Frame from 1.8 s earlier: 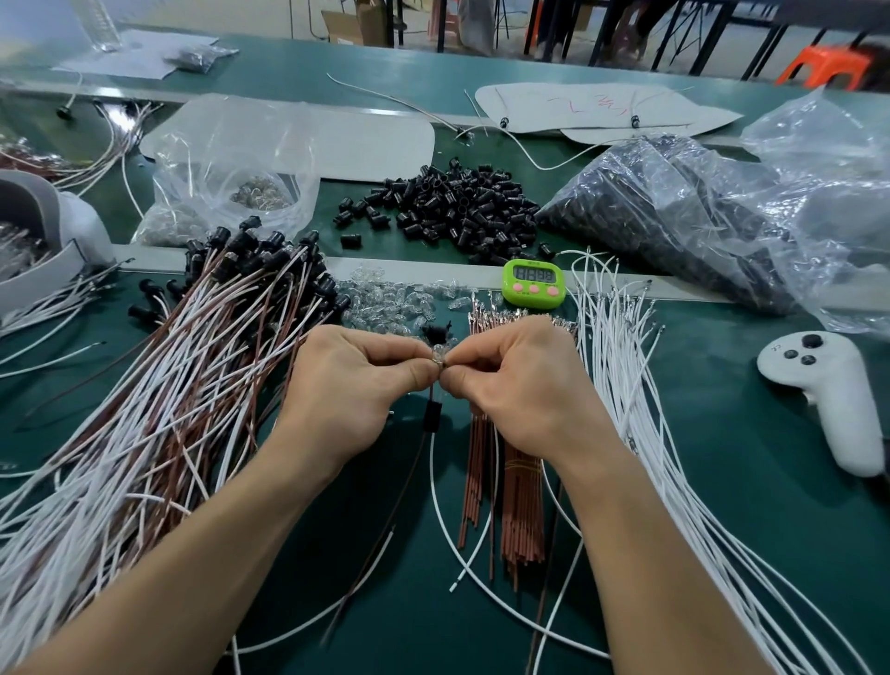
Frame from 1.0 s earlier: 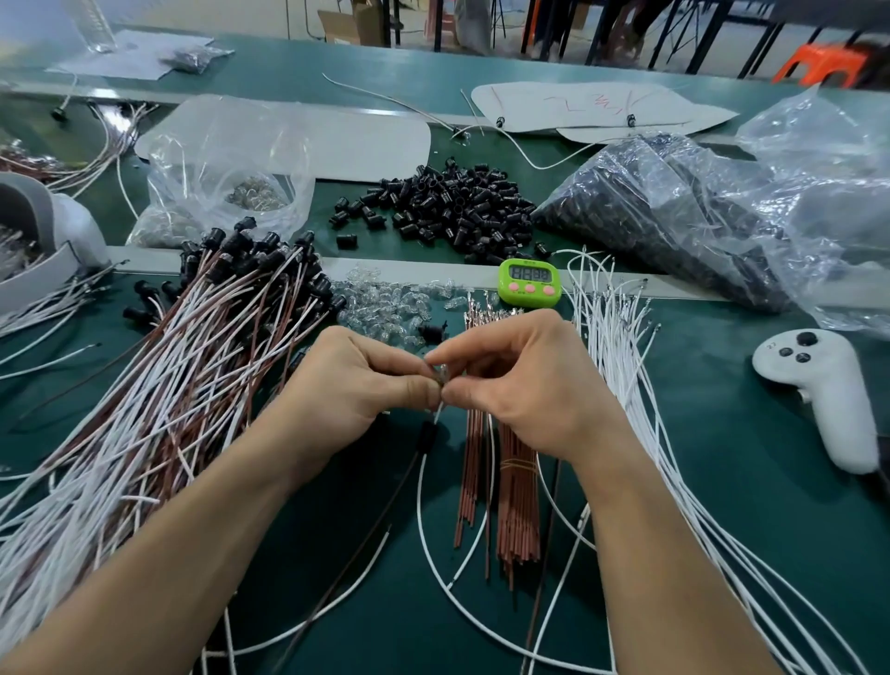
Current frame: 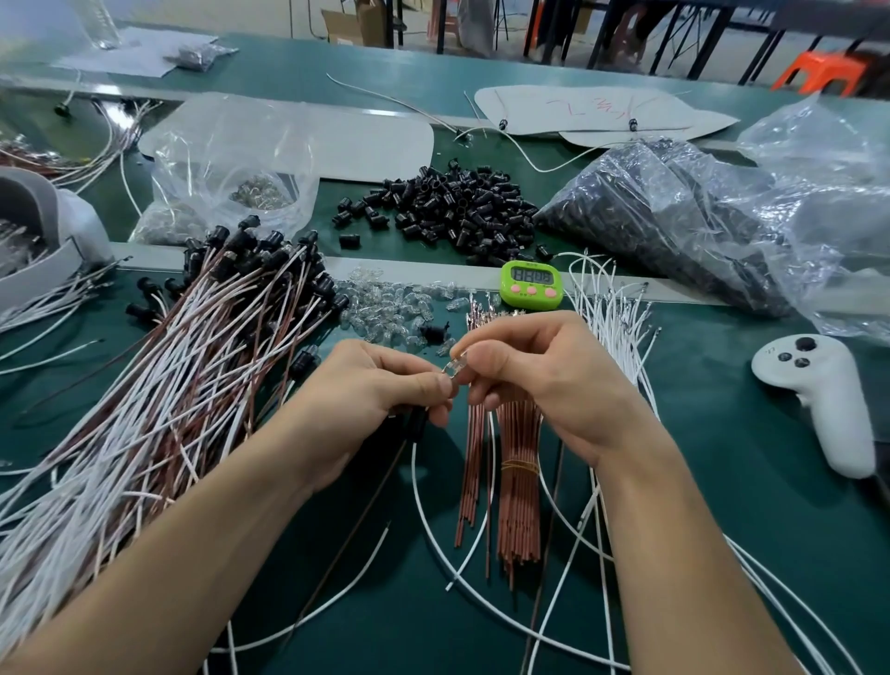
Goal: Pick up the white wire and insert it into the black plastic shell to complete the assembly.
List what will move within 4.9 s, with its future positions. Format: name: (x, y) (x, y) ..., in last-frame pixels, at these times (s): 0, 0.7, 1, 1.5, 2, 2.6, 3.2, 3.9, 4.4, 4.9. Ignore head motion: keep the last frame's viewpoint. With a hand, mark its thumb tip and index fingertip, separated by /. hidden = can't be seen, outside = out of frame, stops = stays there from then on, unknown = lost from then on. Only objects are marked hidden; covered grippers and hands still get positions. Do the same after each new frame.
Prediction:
black shell assembly with red and white wires: (416, 425) (417, 425) (434, 396) (449, 379) (447, 366) (452, 356) (454, 364) (456, 376) (447, 378) (452, 320)
left hand: (457, 387)/(455, 400) (471, 389)/(461, 399) (455, 380)/(454, 352) (449, 394)/(442, 377) (457, 388)/(439, 361) (443, 357)/(459, 374) (439, 366)/(455, 385) (457, 384)/(453, 393) (443, 387)/(446, 385) (426, 328)/(448, 342)
right hand: (466, 358)/(457, 359) (456, 383)/(454, 365) (481, 351)/(485, 335) (469, 374)/(471, 360) (452, 373)/(452, 351) (463, 355)/(455, 342) (467, 356)/(441, 355) (464, 376)/(445, 365) (449, 377)/(439, 365) (464, 314)/(457, 309)

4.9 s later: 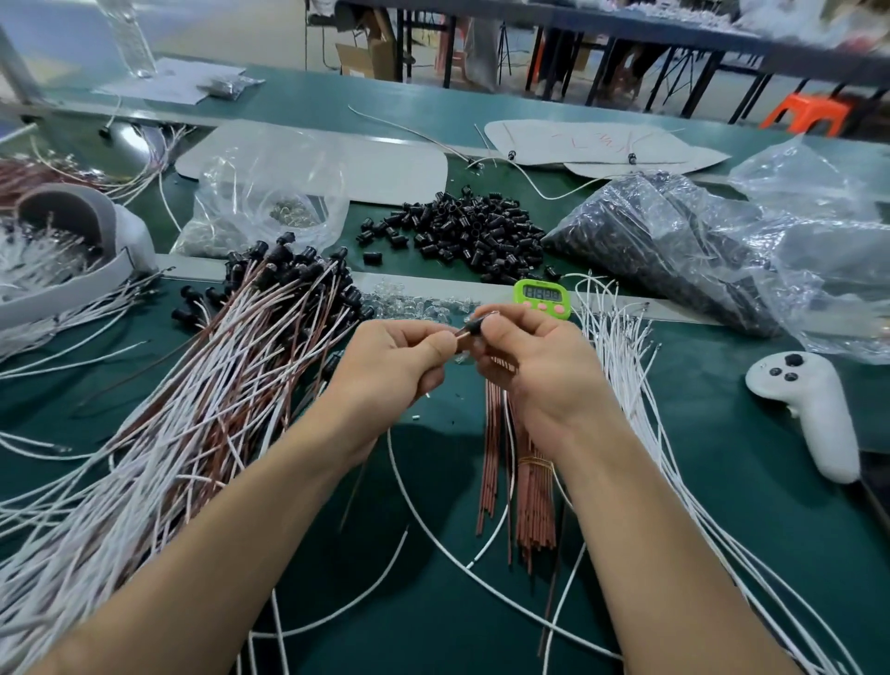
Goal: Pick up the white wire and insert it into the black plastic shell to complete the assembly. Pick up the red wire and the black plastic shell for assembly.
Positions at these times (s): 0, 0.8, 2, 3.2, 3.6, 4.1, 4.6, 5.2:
black shell assembly with red and white wires: (471, 328) (328, 273) hidden hidden hidden hidden hidden hidden
black plastic shell: hidden hidden hidden (465, 332) (462, 334) (444, 339) (452, 337) (476, 329)
red wire: hidden hidden hidden (547, 290) (529, 282) (584, 285) (518, 317) (497, 329)
left hand: (447, 335)/(468, 348) (140, 296)/(114, 317) (449, 339)/(466, 338) (470, 345)/(476, 331) (465, 352)/(470, 335) (446, 360)/(470, 329) (470, 352)/(463, 325) (464, 338)/(466, 318)
right hand: (482, 323)/(477, 318) (313, 249)/(326, 273) (493, 393)/(485, 375) (522, 312)/(519, 315) (491, 309)/(488, 316) (529, 288)/(525, 297) (507, 330)/(488, 319) (485, 332)/(479, 341)

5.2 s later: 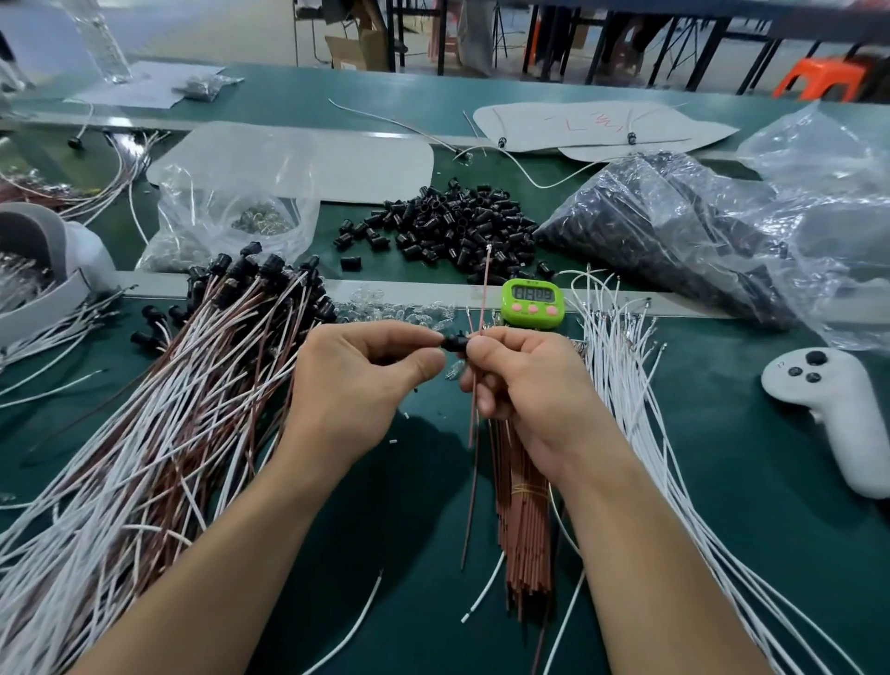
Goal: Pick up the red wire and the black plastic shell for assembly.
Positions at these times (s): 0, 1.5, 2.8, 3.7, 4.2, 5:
black plastic shell: (455, 344) (449, 367) (443, 366) (449, 364) (485, 340) (444, 407)
red wire: (480, 341) (470, 353) (610, 244) (517, 259) (527, 309) (450, 479)
left hand: (443, 354)/(442, 333) (417, 382)/(414, 379) (451, 380)/(459, 348) (459, 379)/(463, 356) (447, 401)/(455, 367) (425, 340)/(431, 326)
right hand: (468, 344)/(460, 356) (460, 358)/(456, 369) (512, 301)/(502, 297) (453, 334)/(451, 331) (497, 321)/(487, 324) (427, 382)/(425, 380)

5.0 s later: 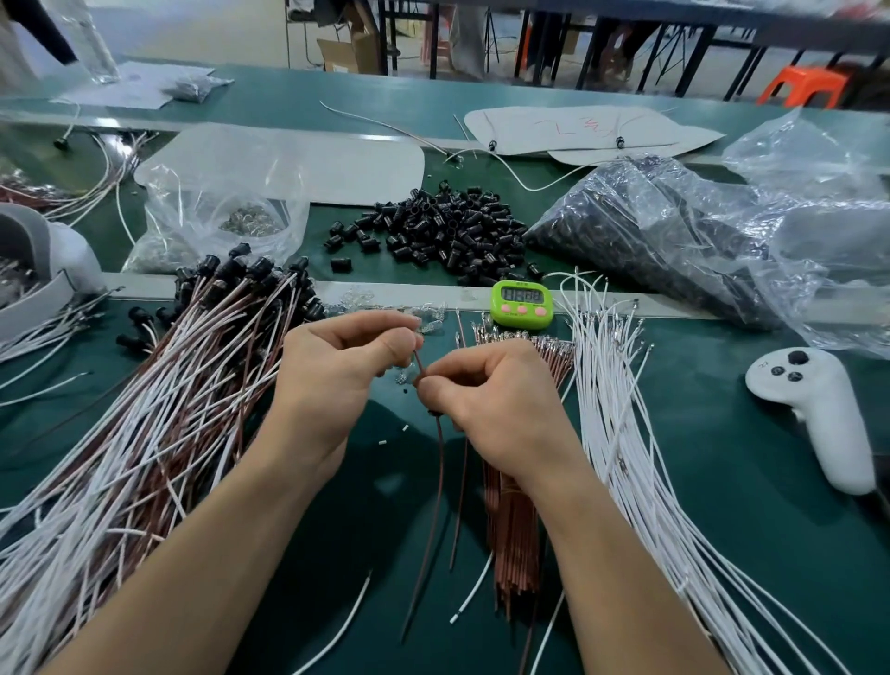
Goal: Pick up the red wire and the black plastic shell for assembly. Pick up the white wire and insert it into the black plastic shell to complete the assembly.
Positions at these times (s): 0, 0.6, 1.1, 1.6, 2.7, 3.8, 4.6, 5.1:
black plastic shell: (434, 408) hidden hidden hidden (442, 359) (455, 371) (437, 355) (451, 369)
red wire: (439, 480) (447, 496) (453, 504) (452, 502) (409, 480) (409, 490) (401, 476) (399, 477)
white wire: hidden hidden hidden hidden (586, 554) (682, 396) (590, 243) (584, 240)
left hand: (415, 341)/(420, 327) (425, 362)/(428, 329) (429, 360)/(430, 350) (435, 359)/(442, 353) (440, 383)/(438, 362) (448, 392)/(450, 375) (437, 375)/(435, 354) (450, 388)/(464, 366)
right hand: (417, 383)/(414, 381) (422, 370)/(422, 373) (423, 373)/(428, 377) (425, 364)/(427, 359) (552, 436)/(613, 457) (626, 389)/(628, 403) (499, 311)/(496, 309) (520, 308)/(513, 321)

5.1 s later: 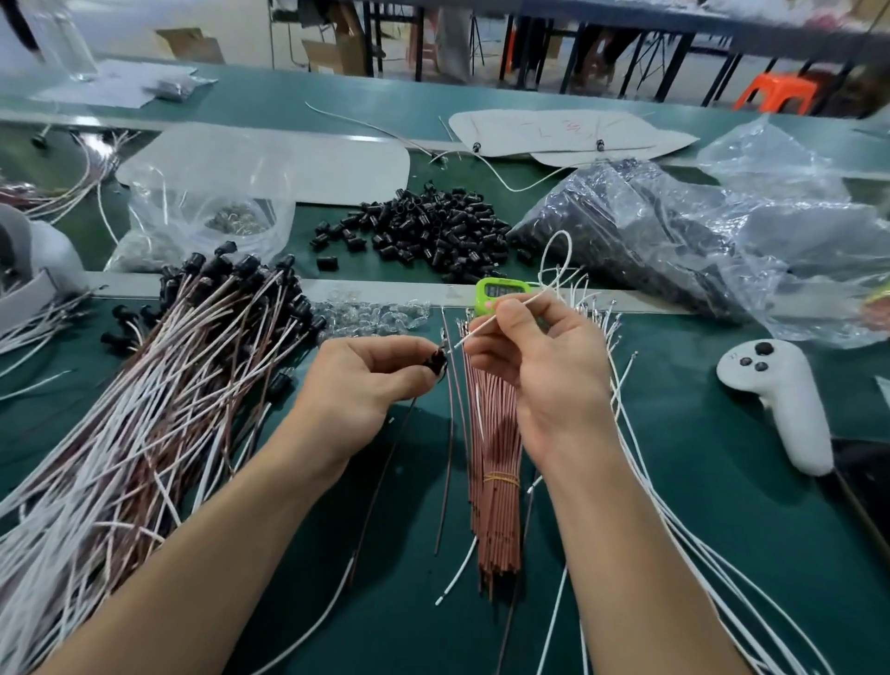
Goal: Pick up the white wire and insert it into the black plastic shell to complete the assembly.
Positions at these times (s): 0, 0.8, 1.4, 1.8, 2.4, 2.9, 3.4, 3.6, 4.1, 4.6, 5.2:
black plastic shell: (435, 362) (434, 366) (426, 360) (423, 343) (430, 342) (431, 356) (434, 358) (433, 357) (436, 364) (432, 362) (415, 330)
red wire: (385, 466) (374, 468) (353, 478) (342, 479) (342, 485) (326, 503) hidden hidden hidden hidden (392, 428)
white wire: (560, 237) (561, 283) (560, 287) (563, 312) (572, 335) (570, 317) (571, 315) (570, 315) (567, 318) (567, 321) (482, 243)
left hand: (434, 380)/(448, 358) (431, 375)/(442, 352) (426, 367)/(437, 344) (425, 359)/(427, 335) (425, 355)/(429, 333) (431, 370)/(435, 343) (433, 359)/(435, 337) (434, 363)/(436, 338) (437, 372)/(440, 348) (447, 376)/(439, 338) (408, 337)/(420, 334)
right hand: (501, 302)/(494, 314) (464, 341)/(466, 342) (461, 346)/(465, 362) (450, 341)/(452, 354) (457, 335)/(459, 352) (450, 345)/(452, 359) (449, 349)/(448, 362) (461, 348)/(461, 363) (443, 354)/(441, 361) (445, 363)/(453, 371) (420, 368)/(423, 374)

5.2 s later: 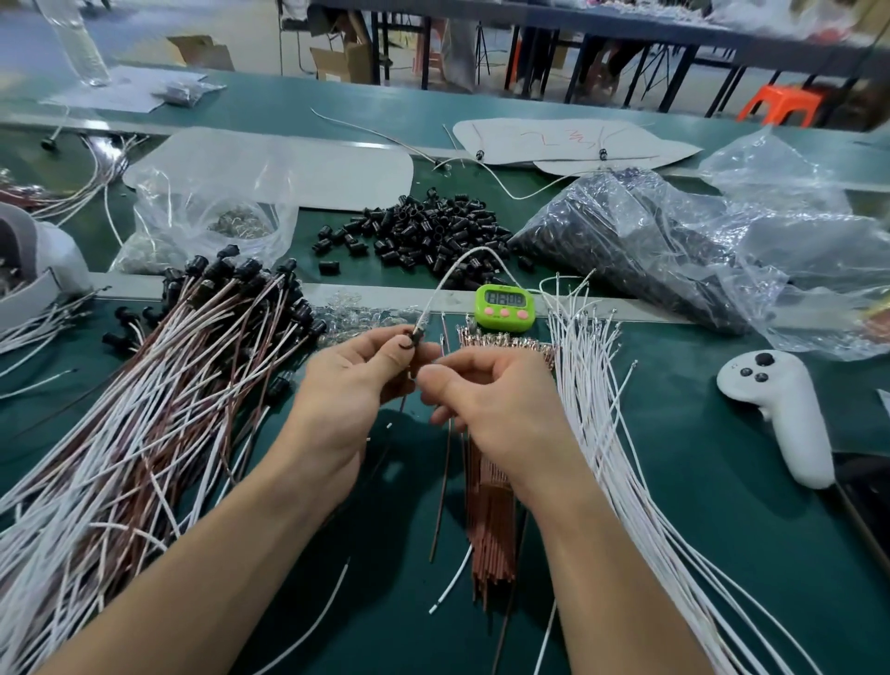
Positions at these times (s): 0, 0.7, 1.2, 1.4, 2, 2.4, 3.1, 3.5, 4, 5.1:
black plastic shell: (414, 335) (377, 322) (290, 290) (346, 308) (389, 319) (345, 312) (424, 353) (420, 359) stops
red wire: (389, 434) (386, 444) (345, 401) (361, 432) (387, 443) (394, 417) (387, 489) (400, 487) (424, 494) (422, 487)
white wire: (483, 250) (400, 374) (399, 339) (394, 411) (404, 368) (481, 369) (549, 420) (548, 412) (554, 418) (566, 420)
left hand: (407, 342)/(419, 340) (367, 319)/(379, 308) (282, 287)/(299, 277) (339, 312)/(349, 304) (386, 327)/(397, 323) (342, 309)/(338, 303) (425, 369)/(425, 337) (426, 363)/(432, 324) (418, 353)/(410, 336) (408, 351)/(419, 333)
right hand: (419, 374)/(421, 380) (417, 413)/(429, 420) (560, 389)/(568, 402) (541, 375)/(549, 311) (401, 392)/(399, 379) (515, 367)/(495, 385) (407, 385)/(400, 387) (423, 378)/(403, 399) (417, 374)/(410, 393) (422, 375)/(427, 391)

